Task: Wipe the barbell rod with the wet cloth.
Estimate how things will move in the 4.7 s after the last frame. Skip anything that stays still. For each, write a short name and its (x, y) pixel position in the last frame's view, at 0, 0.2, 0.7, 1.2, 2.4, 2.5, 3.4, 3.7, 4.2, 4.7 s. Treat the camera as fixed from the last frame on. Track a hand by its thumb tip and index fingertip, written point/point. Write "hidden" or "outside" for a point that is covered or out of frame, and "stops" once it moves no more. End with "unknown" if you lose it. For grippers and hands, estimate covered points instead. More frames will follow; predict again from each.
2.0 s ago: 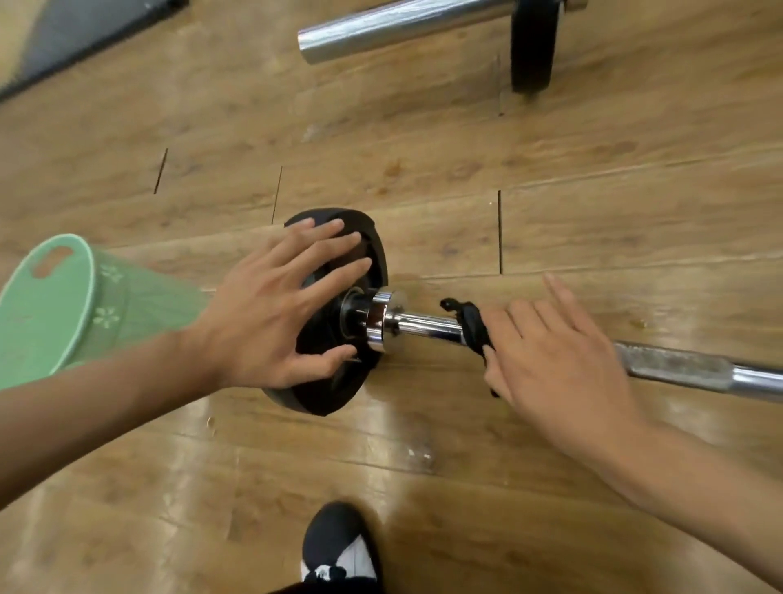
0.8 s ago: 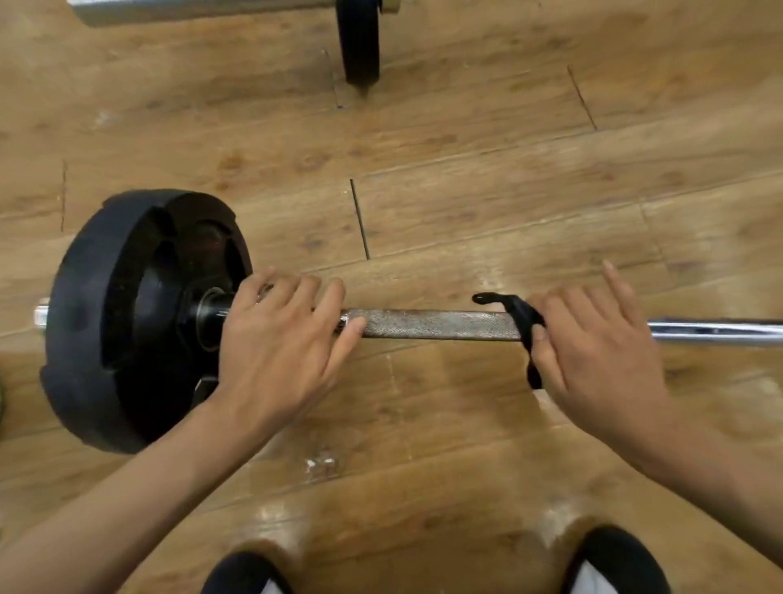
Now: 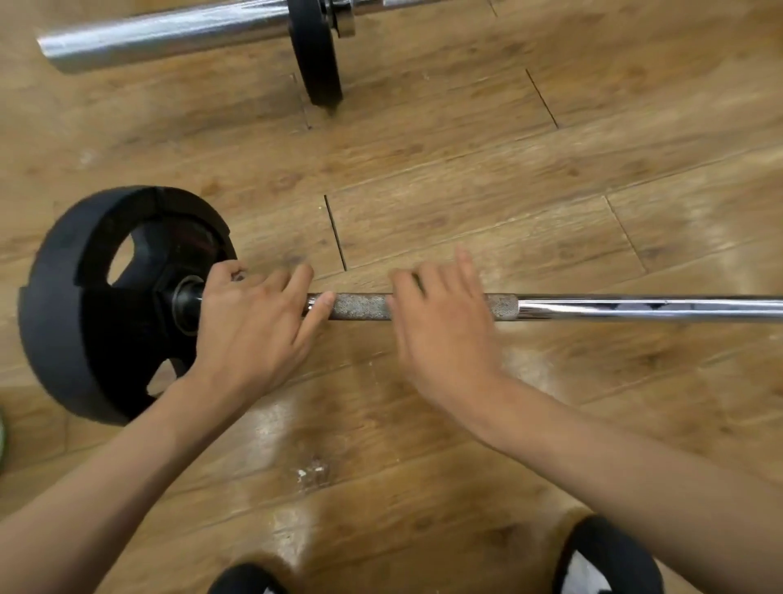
chrome barbell with black plates: (379, 307) (392, 311) (377, 348) (363, 395) (401, 370) (406, 363) (418, 282) (465, 278) (509, 294) (556, 328)
green and black cloth: (418, 284) (435, 302) (452, 344) (453, 387) (517, 364) (532, 356) (466, 277) (524, 266) (618, 291) (422, 311)
left hand: (328, 282)/(294, 289) (328, 292)/(290, 299) (313, 343)/(290, 327) (284, 401)/(273, 348) (307, 365)/(278, 342) (314, 348)/(275, 333) (386, 288)/(362, 252) (396, 284)/(364, 247) (387, 301)/(366, 252) (385, 338)/(367, 286)
right hand: (399, 293)/(405, 284) (448, 307)/(450, 291) (466, 349)/(463, 327) (463, 382)/(466, 360) (508, 365)/(512, 341) (522, 356)/(528, 331) (474, 276)/(475, 262) (537, 261)/(540, 248) (631, 288)/(626, 274) (426, 312)/(430, 303)

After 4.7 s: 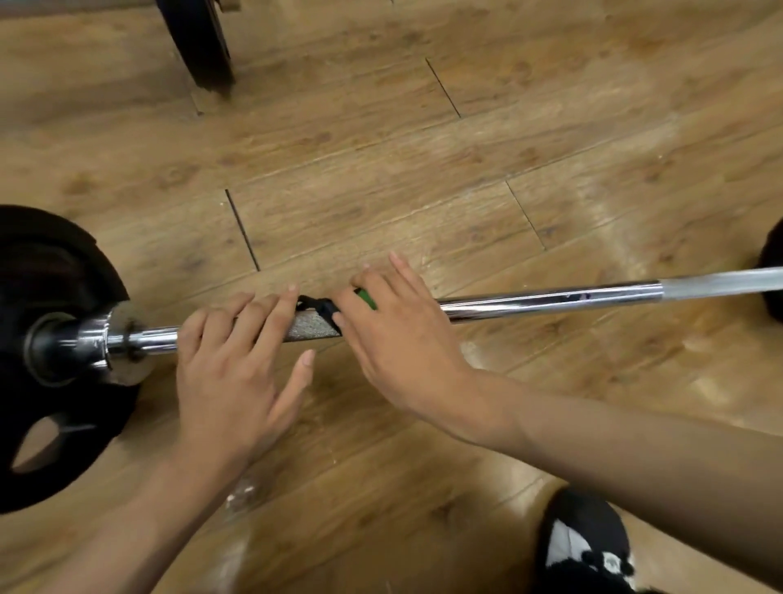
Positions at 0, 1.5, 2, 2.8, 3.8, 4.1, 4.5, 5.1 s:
chrome barbell with black plates: (471, 309) (543, 408) (511, 416) (528, 335) (505, 264) (502, 248) (513, 233) (513, 211)
green and black cloth: (343, 306) (417, 406) (581, 396) (591, 327) (544, 254) (373, 236) (581, 231) (556, 210)
left hand: (305, 339)/(280, 285) (336, 476)/(288, 399) (338, 476)/(285, 400) (324, 362)/(283, 305) (331, 265)/(294, 240) (331, 245)/(296, 221) (333, 221)/(292, 199) (333, 196)/(294, 179)
right hand: (346, 307)/(350, 297) (423, 405)/(430, 406) (584, 400)/(572, 373) (606, 326)/(600, 307) (559, 246)/(552, 246) (376, 249)/(374, 226) (590, 224)/(587, 209) (567, 212)/(571, 175)

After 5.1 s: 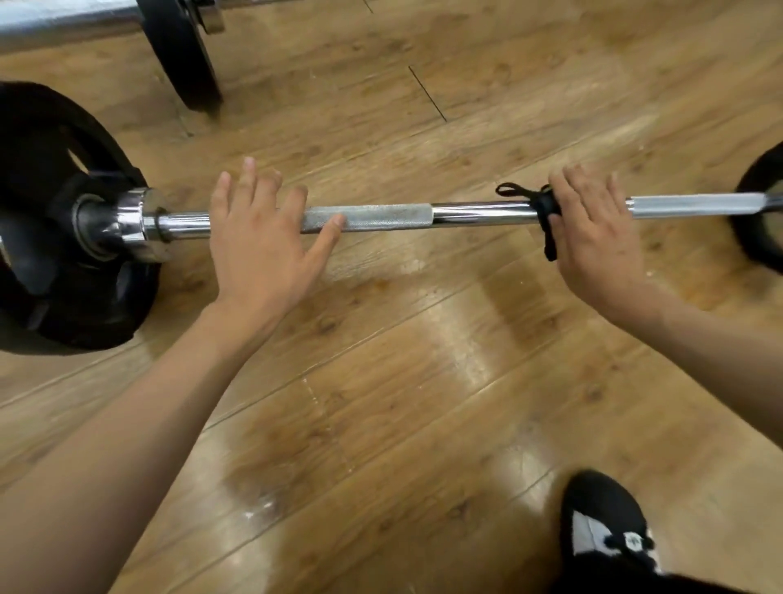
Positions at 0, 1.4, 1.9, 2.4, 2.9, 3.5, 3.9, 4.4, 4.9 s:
chrome barbell with black plates: (508, 213) (522, 207) (508, 199) (445, 190) (547, 199) (482, 258) (530, 309) (548, 368) (538, 386)
green and black cloth: (548, 208) (549, 201) (569, 192) (484, 182) (470, 189) (504, 243) (617, 294) (629, 346) (609, 367)
left hand: (332, 210)/(291, 195) (446, 255)/(386, 205) (451, 224)/(432, 165) (427, 200)/(422, 162) (446, 229)/(431, 179) (471, 313)/(449, 238) (457, 386)/(465, 296) (443, 387)/(447, 326) (443, 399)/(419, 354)
right hand: (559, 210)/(560, 174) (562, 206)/(557, 175) (577, 198)/(574, 174) (493, 185)/(490, 161) (473, 193)/(464, 176) (511, 240)/(498, 233) (630, 276)/(611, 281) (631, 343)/(611, 341) (616, 377)/(595, 354)

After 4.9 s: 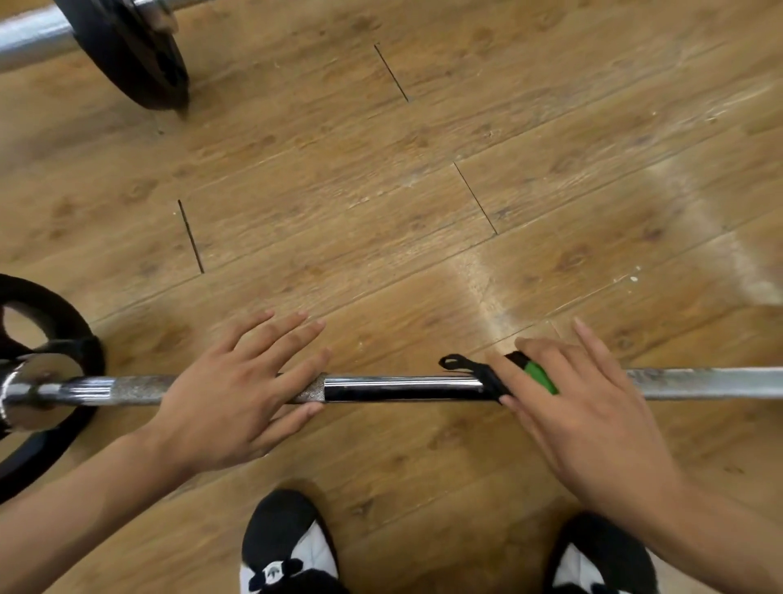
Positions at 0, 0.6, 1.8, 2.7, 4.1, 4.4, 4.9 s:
chrome barbell with black plates: (440, 388) (455, 334) (431, 225) (434, 167) (480, 187) (507, 180) (546, 198)
green and black cloth: (516, 374) (551, 323) (480, 217) (478, 156) (614, 164) (540, 172) (749, 186)
left hand: (319, 392)/(318, 345) (335, 349)/(339, 301) (424, 271)/(406, 195) (438, 196)/(417, 140) (479, 219)/(417, 176) (534, 220)/(462, 166) (557, 187)/(529, 162)
right hand: (515, 384)/(510, 357) (543, 340)/(545, 302) (473, 228)/(469, 201) (466, 162)/(469, 156) (600, 153)/(603, 171) (536, 166)/(538, 175) outside/(763, 181)

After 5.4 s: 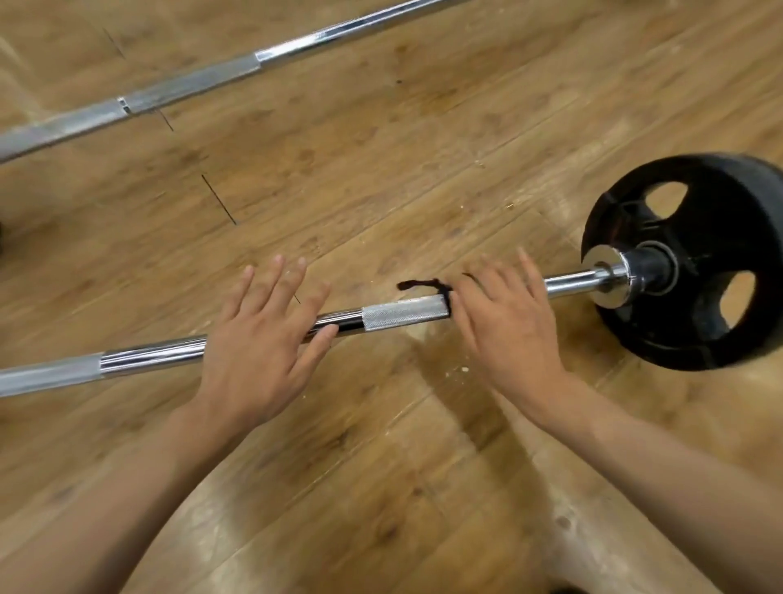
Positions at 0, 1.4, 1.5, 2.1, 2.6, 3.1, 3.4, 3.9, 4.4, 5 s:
chrome barbell with black plates: (343, 322) (332, 272) (336, 272) (335, 277) (338, 296) (347, 351) (353, 402) (368, 492) (370, 532) (373, 520)
green and black cloth: (450, 293) (374, 252) (436, 259) (473, 248) (457, 277) (411, 322) (526, 375) (563, 464) (525, 488) (576, 482)
left hand: (332, 319)/(318, 284) (321, 254)/(315, 237) (320, 254)/(314, 234) (323, 261)/(312, 227) (327, 283)/(313, 252) (333, 345)/(316, 302) (341, 409)/(320, 351) (348, 525)/(326, 438) (354, 578)/(339, 479) (321, 574)/(351, 471)
right hand: (460, 287)/(461, 282) (365, 252)/(371, 254) (438, 236)/(442, 242) (482, 244)/(482, 248) (468, 230)/(469, 258) (390, 322)/(399, 318) (537, 344)/(537, 358) (563, 422)/(564, 442) (526, 477)/(526, 473) (581, 452)/(580, 454)

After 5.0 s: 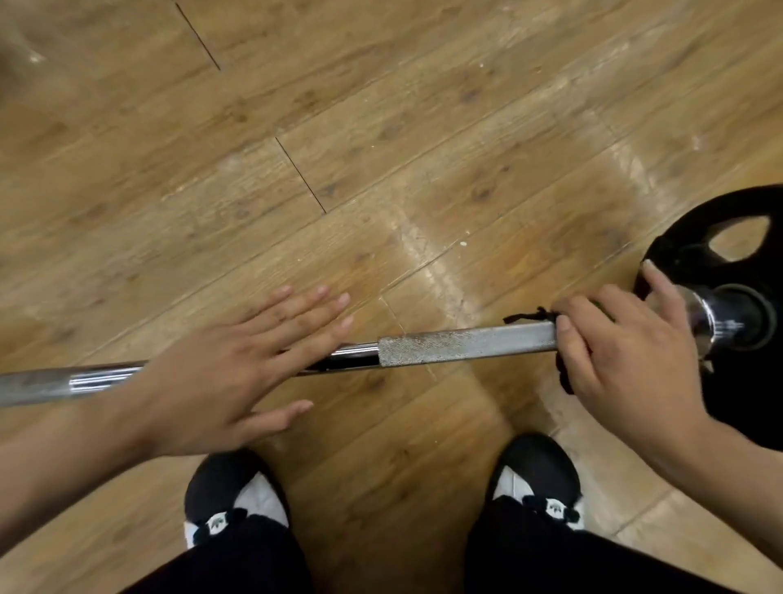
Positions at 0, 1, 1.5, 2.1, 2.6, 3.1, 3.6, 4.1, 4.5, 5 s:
chrome barbell with black plates: (365, 355) (370, 417) (372, 407) (367, 267) (361, 146) (359, 77) (361, 84) (360, 130) (390, 166) (524, 181)
green and black cloth: (560, 337) (557, 401) (564, 369) (526, 253) (492, 130) (465, 87) (438, 45) (468, 125) (681, 55) (673, 148)
left hand: (315, 393)/(345, 312) (319, 447)/(353, 376) (322, 423)/(355, 361) (367, 307)/(357, 225) (352, 122)/(338, 104) (341, 49)/(333, 36) (342, 59)/(336, 44) (351, 118)/(335, 93) (361, 168)/(341, 133) (498, 226)/(509, 149)
right hand: (571, 307)/(568, 315) (560, 376)/(558, 369) (574, 356)/(573, 353) (549, 209)/(548, 229) (510, 103)/(509, 114) (505, 31)/(506, 38) (421, 51)/(426, 62) (466, 80)/(478, 107) (711, 10)/(716, 37) (681, 163)/(694, 135)

